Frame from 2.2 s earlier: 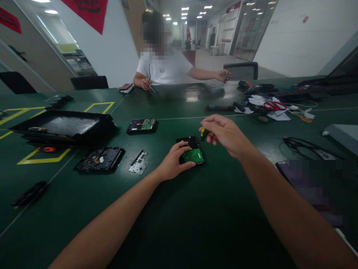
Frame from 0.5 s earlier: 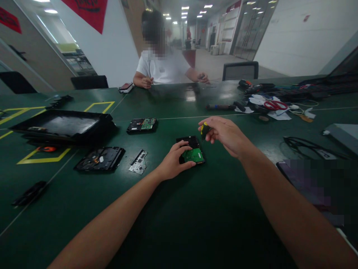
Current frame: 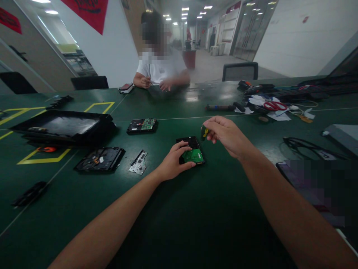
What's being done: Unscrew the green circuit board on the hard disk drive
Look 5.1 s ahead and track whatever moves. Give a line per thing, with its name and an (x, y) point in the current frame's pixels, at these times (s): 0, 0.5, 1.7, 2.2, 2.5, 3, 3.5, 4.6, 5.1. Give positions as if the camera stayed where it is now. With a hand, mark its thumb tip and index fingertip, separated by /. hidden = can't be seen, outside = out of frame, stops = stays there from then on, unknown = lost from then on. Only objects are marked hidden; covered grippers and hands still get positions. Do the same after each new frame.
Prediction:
yellow and black screwdriver: (204, 134) (204, 135) (203, 136) (202, 133) (201, 127) (206, 138) (207, 137) (210, 136) (210, 137)
right hand: (203, 123)/(204, 127) (203, 123)/(202, 126) (201, 123)/(204, 125) (202, 120)/(205, 121) (202, 130)/(202, 119) (205, 144)/(212, 129) (205, 144)/(213, 130) (206, 144)/(218, 128) (205, 143)/(218, 128)

